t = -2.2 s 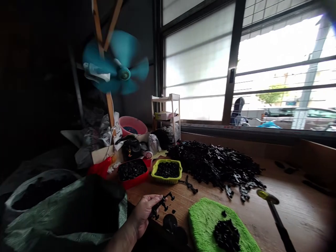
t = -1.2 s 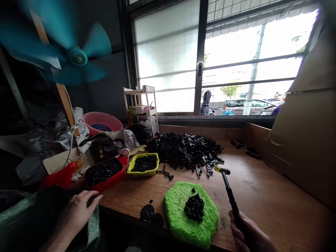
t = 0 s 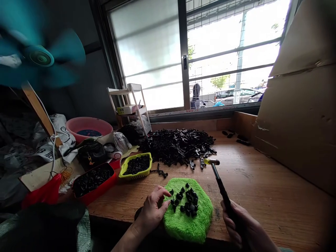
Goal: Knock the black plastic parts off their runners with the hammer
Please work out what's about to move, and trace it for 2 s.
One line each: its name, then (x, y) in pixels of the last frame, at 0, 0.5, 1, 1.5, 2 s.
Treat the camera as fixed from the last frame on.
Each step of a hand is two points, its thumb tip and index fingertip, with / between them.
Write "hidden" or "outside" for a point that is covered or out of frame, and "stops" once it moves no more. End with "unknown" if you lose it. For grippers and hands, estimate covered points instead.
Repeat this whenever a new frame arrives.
left hand: (168, 202)/(171, 200) (168, 207)/(173, 203) (171, 197)/(171, 198) (168, 192)/(173, 193) (169, 173)/(163, 167)

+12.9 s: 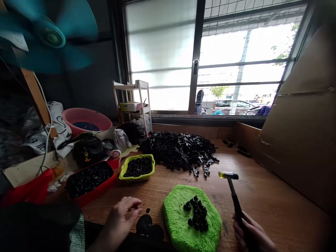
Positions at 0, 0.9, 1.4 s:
left hand: (140, 207)/(141, 204) (182, 219)/(186, 221) (188, 200)/(186, 201)

